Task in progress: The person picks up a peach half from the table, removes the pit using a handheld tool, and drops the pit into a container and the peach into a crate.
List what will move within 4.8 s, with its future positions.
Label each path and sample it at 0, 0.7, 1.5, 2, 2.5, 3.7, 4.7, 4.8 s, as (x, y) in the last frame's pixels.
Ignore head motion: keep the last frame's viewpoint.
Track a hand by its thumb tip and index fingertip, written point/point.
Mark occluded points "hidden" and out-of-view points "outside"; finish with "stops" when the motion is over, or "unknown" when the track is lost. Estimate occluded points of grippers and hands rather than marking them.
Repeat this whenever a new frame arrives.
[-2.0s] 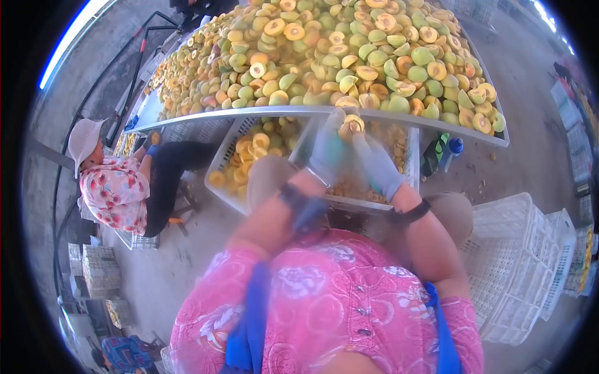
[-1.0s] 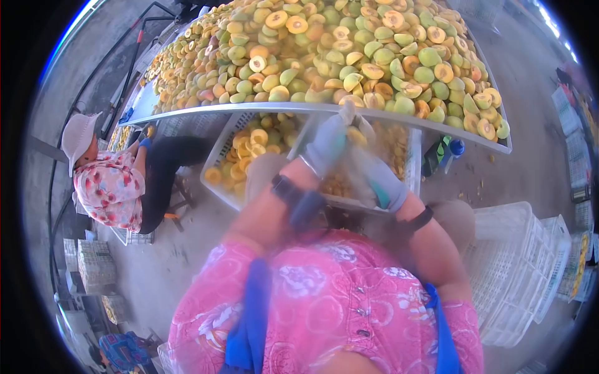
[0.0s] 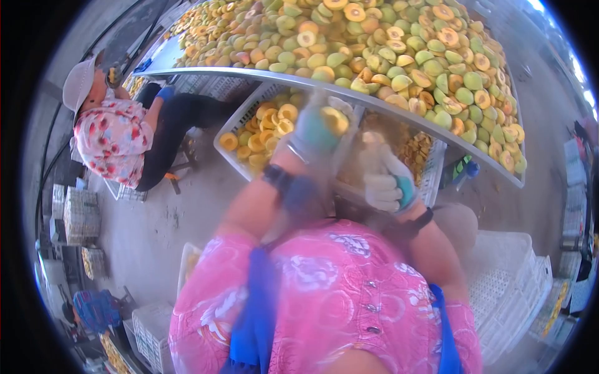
small metal pitting tool: (369, 140) (392, 131) (397, 123) (401, 129) (398, 133) hidden (390, 128) (393, 128)
yellow peach half: hidden hidden (387, 117) (393, 124) (396, 130) (393, 144) hidden hidden
left hand: (315, 89)/(337, 99) (374, 74)/(362, 65) (382, 108)/(391, 106) (385, 107)/(401, 114) (389, 113)/(403, 123) (403, 120)/(407, 147) (364, 88)/(350, 81) (373, 90)/(358, 80)
right hand: (384, 146)/(376, 155) (399, 137)/(386, 145) (401, 129)/(387, 136) (402, 139)/(391, 143) (402, 141)/(390, 142) (394, 157)/(388, 175) (402, 140)/(392, 152) (403, 141)/(392, 151)

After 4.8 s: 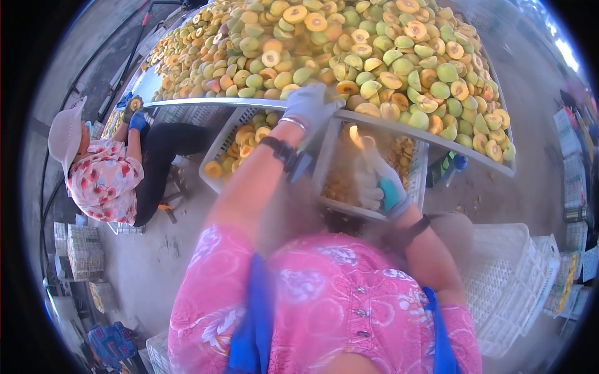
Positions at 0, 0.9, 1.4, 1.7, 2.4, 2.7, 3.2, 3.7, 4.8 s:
small metal pitting tool: (360, 142) (353, 152) (349, 157) (349, 156) (347, 165) (341, 167) (330, 171) (378, 140) (377, 149)
yellow peach half: (330, 94) (315, 115) (331, 149) (339, 153) (342, 159) (345, 171) (299, 144) hidden hidden
left hand: (340, 102)/(324, 94) (310, 111)/(316, 103) (331, 143)/(339, 131) (344, 152)/(347, 138) (327, 128)/(355, 147) (346, 141)/(360, 166) (275, 116)/(304, 122) (337, 96)/(327, 91) (360, 120)/(374, 123)
right hand: (374, 153)/(363, 166) (374, 212)/(377, 210) (350, 168)/(345, 173) (349, 163)/(343, 164) (343, 173)/(337, 179) (345, 183)/(338, 197) (354, 177)/(337, 191) (386, 145)/(371, 157) (377, 159)/(368, 158)

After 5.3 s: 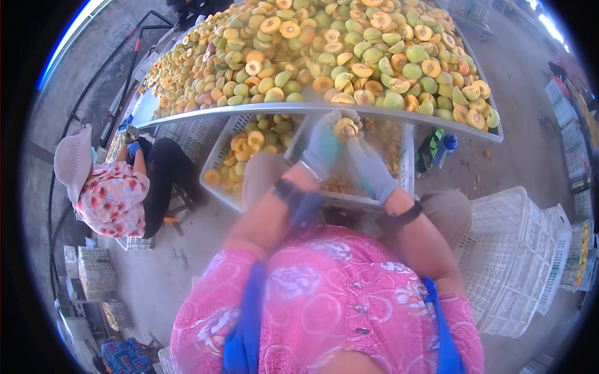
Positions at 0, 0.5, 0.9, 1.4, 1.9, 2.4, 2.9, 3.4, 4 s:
small metal pitting tool: (351, 133) (351, 139) (349, 136) (346, 139) (347, 137) (348, 134) (360, 128) (350, 126) (361, 126)
yellow peach half: (345, 129) (347, 131) (343, 128) (342, 133) (298, 131) (261, 131) hidden hidden hidden
yellow-orange peach half: (343, 98) (343, 98) (343, 98) (343, 98) (343, 98) (343, 98) (345, 97) (335, 100) (344, 123)
left hand: (340, 115)/(353, 117) (335, 105)/(354, 125) (327, 105)/(349, 117) (327, 106)/(350, 124) (344, 116)/(354, 142) (257, 108)/(272, 117) (349, 101)/(348, 88) (334, 95)/(335, 87) (334, 110)/(349, 110)
right hand: (351, 141)/(345, 143) (348, 146)/(341, 151) (348, 144)/(340, 148) (346, 155)/(340, 153) (346, 154)/(343, 171) (360, 143)/(352, 154) (366, 136)/(354, 147) (355, 142)/(341, 154) (362, 136)/(354, 141)

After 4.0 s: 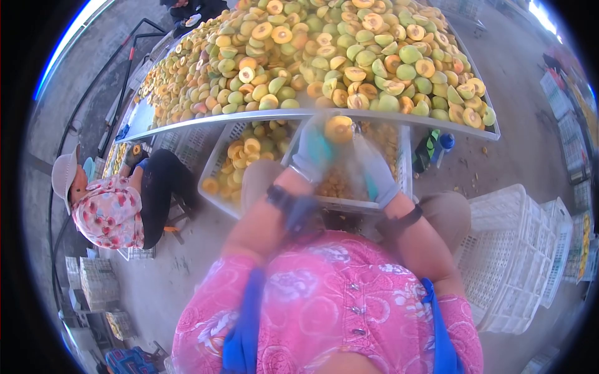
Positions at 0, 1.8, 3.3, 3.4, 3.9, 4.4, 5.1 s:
small metal pitting tool: (356, 131) hidden (342, 137) (339, 137) (331, 147) (331, 138) (331, 125)
orange peach half: (316, 90) (316, 90) (316, 90) (316, 90) (313, 83) (299, 112) (317, 119)
left hand: (328, 116)/(343, 116) (321, 112)/(341, 124) (259, 111)/(254, 105) (291, 98)/(284, 90) (315, 87)/(302, 79) (289, 109)/(302, 104) (300, 108)/(316, 103)
right hand: (357, 142)/(349, 146) (330, 160)/(323, 151) (346, 141)/(334, 154) (341, 140)/(330, 155) (330, 152)/(327, 161) (346, 196)/(348, 197) (337, 146)/(329, 133)

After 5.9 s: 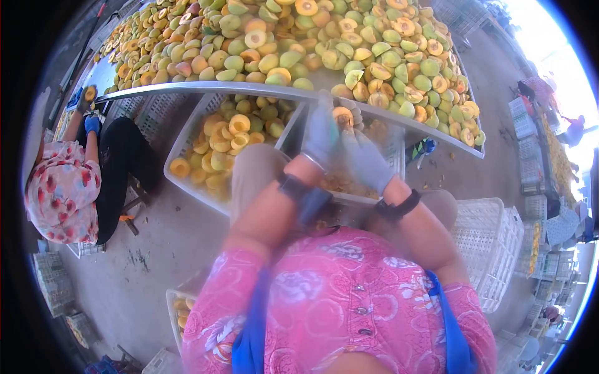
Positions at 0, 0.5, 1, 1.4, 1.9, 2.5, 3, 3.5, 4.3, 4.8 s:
small metal pitting tool: (347, 126) (351, 138) (361, 137) (373, 137) (391, 124) (404, 120) (382, 127) (383, 135) (373, 145) (373, 143)
orange peach half: (342, 118) (350, 126) (358, 137) (313, 126) hidden hidden hidden hidden hidden hidden
orange peach half: hidden hidden hidden hidden hidden hidden (354, 98) (373, 126) (380, 136) (378, 144)
left hand: (322, 95)/(351, 103) (342, 93)/(361, 126) (350, 100)/(370, 127) (288, 97)/(313, 106) (315, 85)/(304, 74) (347, 96)/(335, 77) (366, 99)/(359, 85) (366, 113)/(378, 112) (371, 103)/(390, 126) (372, 106)/(386, 140)
right hand: (347, 132)/(342, 137) (350, 143)/(342, 151) (360, 151)/(360, 169) (381, 145)/(386, 162) (399, 127)/(388, 139) (410, 128)/(395, 136) (390, 139)/(374, 139) (386, 146)/(372, 148) (375, 154)/(358, 156) (381, 159)/(379, 183)

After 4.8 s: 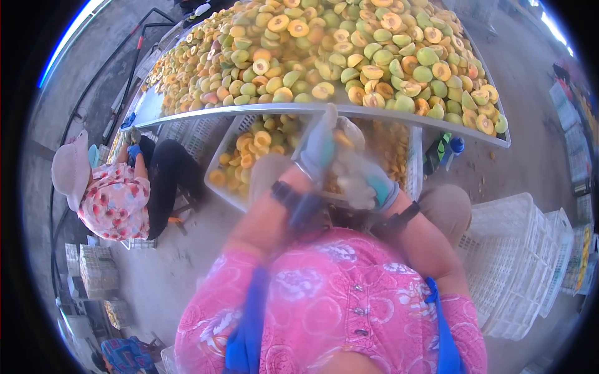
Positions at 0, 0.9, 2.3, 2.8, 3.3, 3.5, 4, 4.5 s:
small metal pitting tool: (347, 140) (340, 135) (366, 130) (363, 133) (359, 139) (355, 140) (345, 143) (334, 147)
yellow-green peach half: (323, 91) (320, 89) (357, 124) (360, 127) (358, 130) (356, 135) (348, 142) (296, 132)
left hand: (329, 105)/(352, 135) (316, 90)/(309, 84) (346, 109)/(361, 108) (352, 113)/(364, 112) (346, 102)/(368, 122) (349, 102)/(368, 129) (347, 115)/(361, 144) (276, 109)/(300, 113)
right hand: (348, 154)/(343, 175) (355, 142)/(342, 160) (370, 138)/(363, 135) (365, 140)/(352, 144) (351, 161)/(349, 143) (363, 151)/(348, 161) (354, 156)/(347, 175) (346, 153)/(344, 166)

